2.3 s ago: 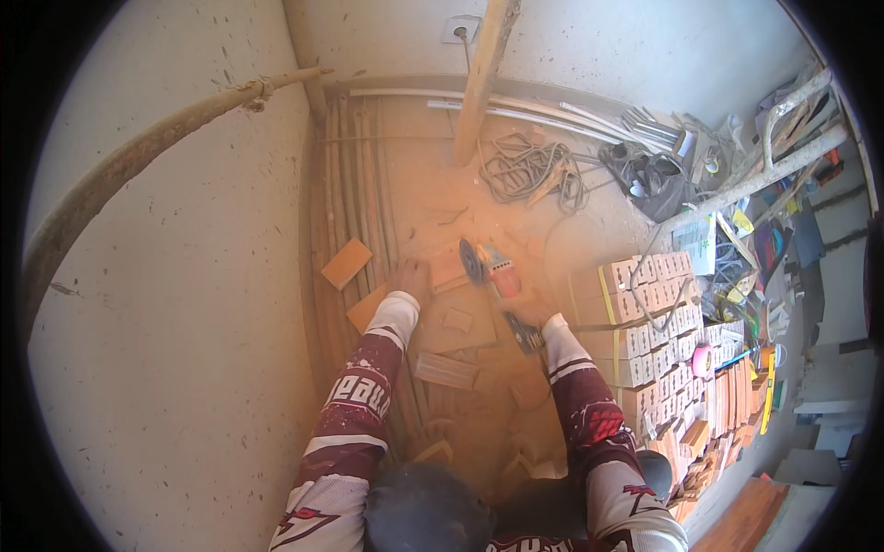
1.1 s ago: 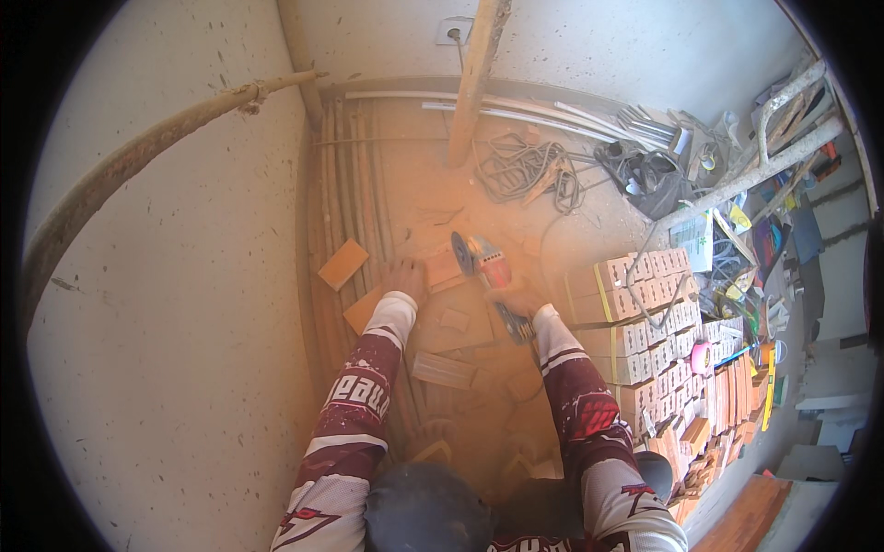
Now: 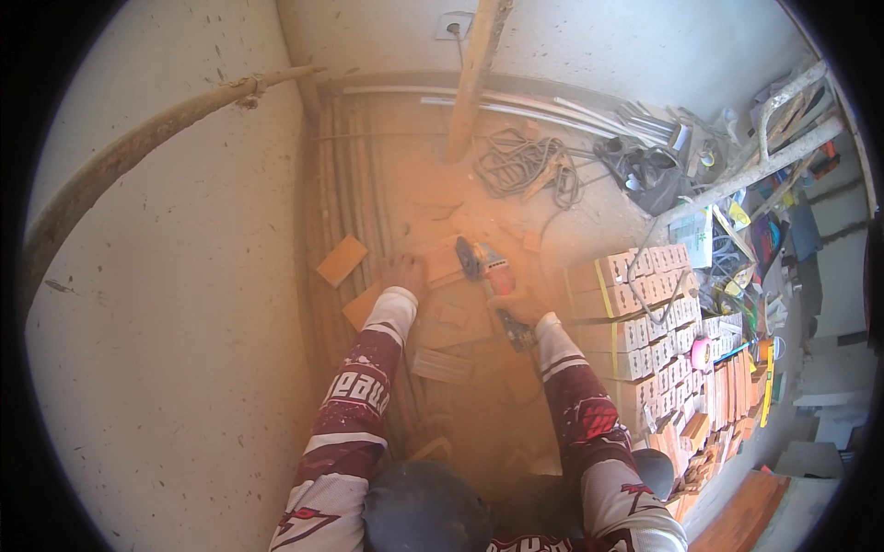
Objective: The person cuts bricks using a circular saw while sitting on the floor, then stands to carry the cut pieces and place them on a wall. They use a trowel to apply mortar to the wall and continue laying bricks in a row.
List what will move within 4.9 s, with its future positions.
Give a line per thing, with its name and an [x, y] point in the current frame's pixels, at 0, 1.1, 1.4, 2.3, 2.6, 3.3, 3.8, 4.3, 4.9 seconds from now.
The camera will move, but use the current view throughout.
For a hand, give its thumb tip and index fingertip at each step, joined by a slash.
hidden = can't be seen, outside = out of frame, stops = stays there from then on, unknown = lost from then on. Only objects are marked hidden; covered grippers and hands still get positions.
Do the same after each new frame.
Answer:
angle grinder with blue disc: [499, 279] [497, 275] [501, 283] [526, 300] [534, 297] [540, 300] [539, 301] [541, 300] [535, 303]
short terracotta brick piece: [438, 265] [437, 266] [438, 266] [338, 253] [342, 258] stops
terracotta brick slip: [442, 366] [442, 366] [442, 366] [442, 366] [442, 366] [445, 330] [421, 260] [443, 258] [468, 255]
left hand: [423, 278]/[418, 261] [418, 277]/[417, 260] [418, 277]/[417, 259] [338, 269]/[327, 255] [358, 276]/[348, 258] [428, 334]/[417, 320] [398, 252]/[395, 262] [420, 254]/[408, 255] [362, 325]/[347, 303]
right hand: [492, 302]/[501, 286] [495, 291]/[502, 274] [499, 305]/[503, 291] [519, 321]/[520, 312] [525, 317]/[526, 309] [530, 317]/[533, 309] [529, 320]/[530, 310] [531, 319]/[532, 310] [525, 323]/[524, 314]

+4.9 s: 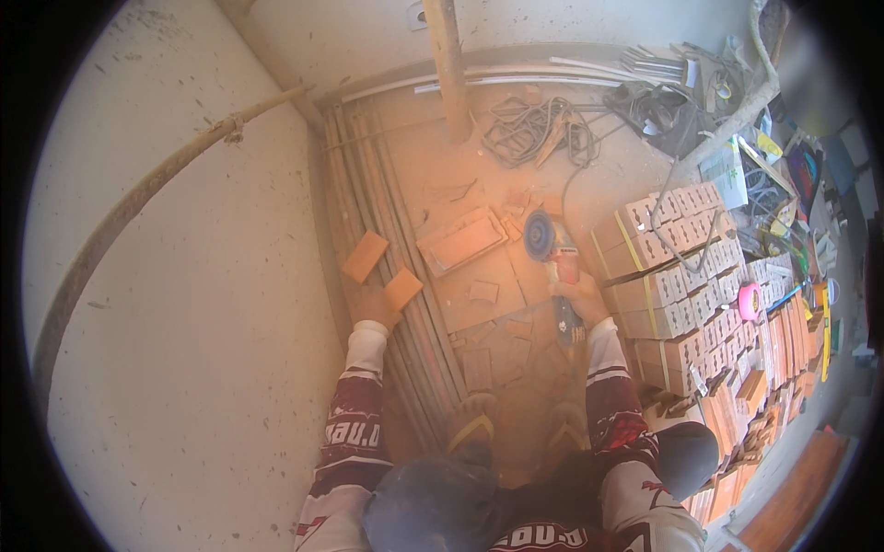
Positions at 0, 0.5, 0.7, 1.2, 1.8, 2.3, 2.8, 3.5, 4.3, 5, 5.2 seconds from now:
angle grinder with blue disc: [564, 266] [570, 267] [572, 270] [567, 270] [567, 272] [564, 273] [548, 266] [533, 255] [522, 241] [532, 253] [540, 271]
terracotta brick slip: [460, 241] [460, 241] [460, 241] [490, 229] [490, 230] [491, 229] [489, 230] hidden hidden hidden [489, 230]
short terracotta brick piece: [399, 291] [468, 238] [467, 241] [461, 243] [464, 244] stops
left hand: [398, 313]/[382, 294] [459, 261]/[446, 237] [458, 268]/[443, 239] [451, 272]/[438, 239] [454, 269]/[441, 241] [458, 270]/[440, 240] [461, 267]/[446, 232] [461, 265]/[450, 239] [456, 261]/[449, 240] [454, 254]/[452, 240] [449, 255]/[445, 240]
right hand: [555, 288]/[556, 279] [560, 289]/[561, 280] [562, 292]/[562, 283] [558, 292]/[557, 279] [558, 293]/[558, 288] [555, 293]/[556, 284] [540, 289]/[541, 268] [530, 280]/[539, 271] [520, 266]/[528, 257] [529, 280]/[537, 271] [538, 295]/[544, 284]

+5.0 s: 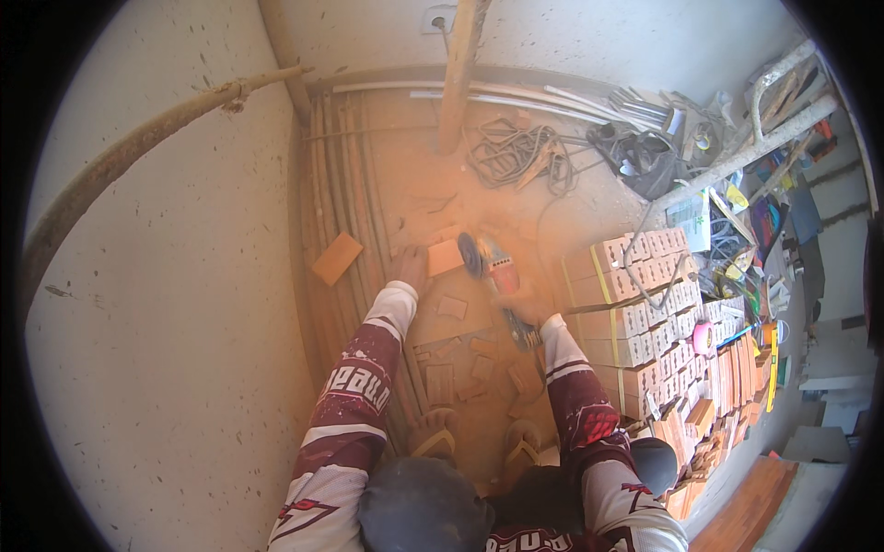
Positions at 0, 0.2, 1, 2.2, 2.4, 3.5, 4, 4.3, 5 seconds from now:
angle grinder with blue disc: [503, 276] [509, 294] [506, 284] [491, 260] [495, 261] [493, 262] [497, 271] [500, 281] [506, 301]
terracotta brick slip: hidden [462, 248] [433, 260] [437, 260] stops
short terracotta brick piece: [442, 257] [436, 258] [348, 316] [352, 310] stops
left hand: [423, 267]/[422, 253] [417, 267]/[414, 252] [405, 303]/[386, 268] [430, 278]/[417, 254] [433, 278]/[419, 254] [432, 274]/[418, 252] [431, 279]/[419, 255] stops
right hand: [498, 301]/[505, 293] [505, 317]/[511, 307] [502, 310]/[509, 298] [484, 282]/[494, 272] [488, 280]/[501, 257] [487, 284]/[496, 270] [491, 293]/[503, 269] [493, 308]/[503, 293] [501, 324]/[508, 309]

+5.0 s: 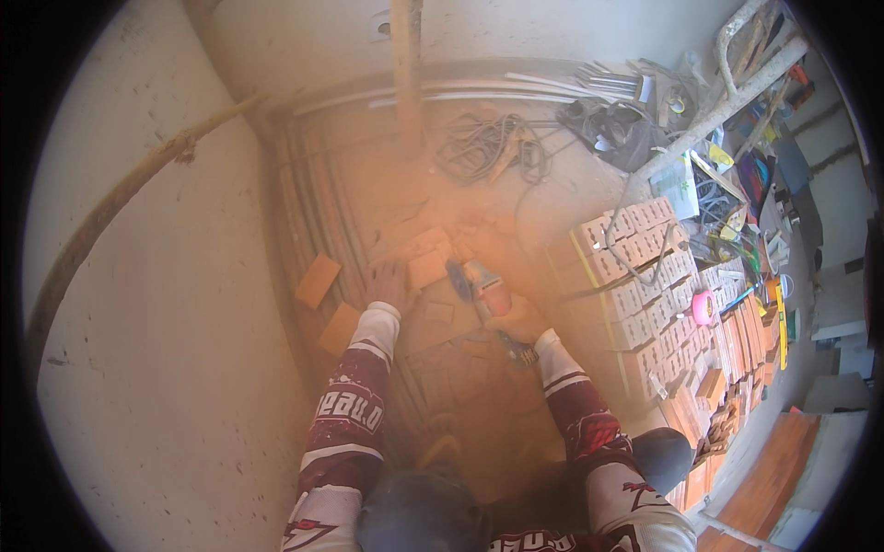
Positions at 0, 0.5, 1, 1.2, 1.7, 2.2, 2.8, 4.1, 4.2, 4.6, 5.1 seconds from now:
angle grinder with blue disc: [495, 298] [512, 288] [513, 293] [509, 287] [505, 274] [519, 279] [497, 252] [475, 253] [482, 250] stops
terracotta brick slip: [424, 269] [448, 257] [447, 256] [447, 258] [448, 258] [446, 258] [403, 297] [336, 330] [344, 324] [349, 318] [331, 297]
left hand: [416, 290]/[402, 265] [440, 277]/[429, 251] [434, 275]/[426, 250] [434, 278]/[426, 251] [434, 275]/[425, 247] [434, 278]/[424, 251] [411, 321]/[387, 303] [355, 348]/[334, 335] [358, 343]/[336, 329] [356, 337]/[330, 321] [347, 308]/[322, 292]
right hand: [493, 323]/[498, 306] [506, 312]/[512, 300] [510, 317]/[514, 306] [506, 312]/[511, 300] [506, 297]/[511, 288] [511, 299]/[527, 277] [501, 255]/[495, 259] [484, 252]/[478, 254] [491, 253]/[485, 254] [479, 272]/[479, 270] [487, 277]/[504, 265]

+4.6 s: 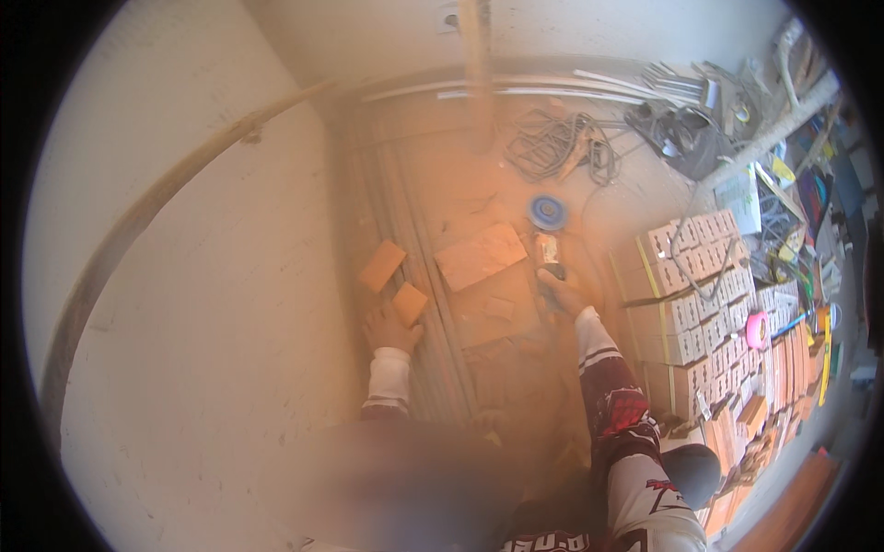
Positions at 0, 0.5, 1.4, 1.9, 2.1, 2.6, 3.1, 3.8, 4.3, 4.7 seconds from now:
terracotta brick slip: [407, 305] [389, 283] [369, 242] [375, 253] [371, 255] [512, 260] [719, 321] [811, 342] [780, 349] hidden
small stack of cut brick pieces: [753, 414] [753, 414] [753, 414] [745, 416] [741, 415] [737, 400] [734, 398] [731, 388] [785, 407] [804, 383]
left hand: [412, 324]/[387, 307] [406, 295]/[382, 278] [353, 265]/[353, 249] [389, 260]/[384, 242] [388, 260]/[379, 241] [529, 277]/[507, 261] [731, 325]/[710, 323] [826, 342]/[791, 341] [791, 349]/[769, 351] [817, 385]/[785, 413]
right hand: [541, 270]/[541, 269] [549, 276]/[566, 266] [618, 292]/[636, 265] [764, 410]/[761, 423] [751, 408]/[740, 413] [739, 393]/[753, 401] [735, 394]/[749, 400] [736, 390]/[745, 396] [813, 417]/[792, 402] [836, 408]/[804, 418]

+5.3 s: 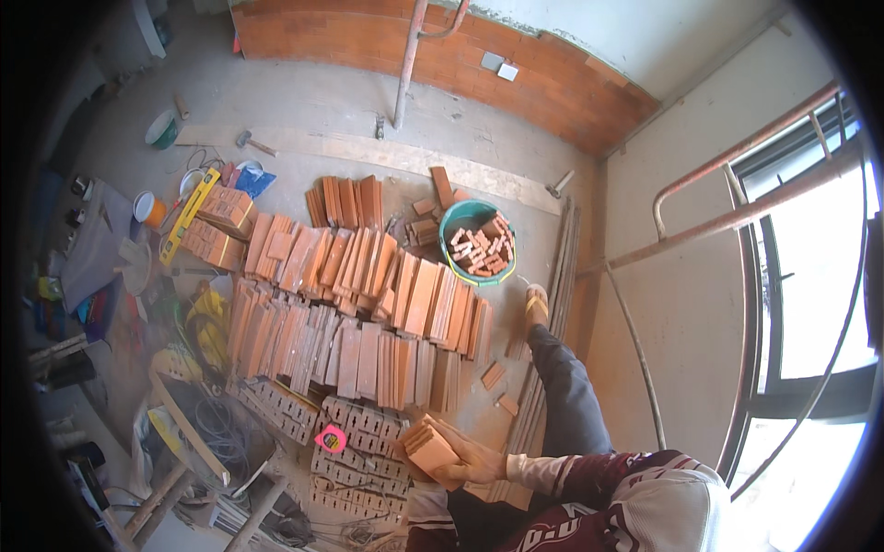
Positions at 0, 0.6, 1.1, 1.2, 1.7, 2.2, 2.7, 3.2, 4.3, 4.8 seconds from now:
small stack of cut brick pieces: [431, 448] [516, 256] [596, 191] [601, 181] [513, 116] [418, 76] [340, 33] [312, 21] [206, 88] [202, 136]
left hand: [391, 445]/[425, 426] [468, 282]/[499, 272] [551, 188]/[572, 199] [556, 176]/[571, 194] [474, 112]/[496, 106] [389, 84]/[408, 85] [327, 90]/[337, 91] [391, 172]/[391, 179] [316, 66]/[325, 70] [350, 25]/[361, 28]
right hand: [441, 471]/[435, 418] [533, 267]/[502, 241] [604, 155]/[573, 165] [608, 146]/[577, 156] [506, 82]/[483, 101] [398, 33]/[386, 60] [344, 8]/[328, 31] outside/[301, 17] [197, 87]/[202, 96] [204, 136]/[199, 144]

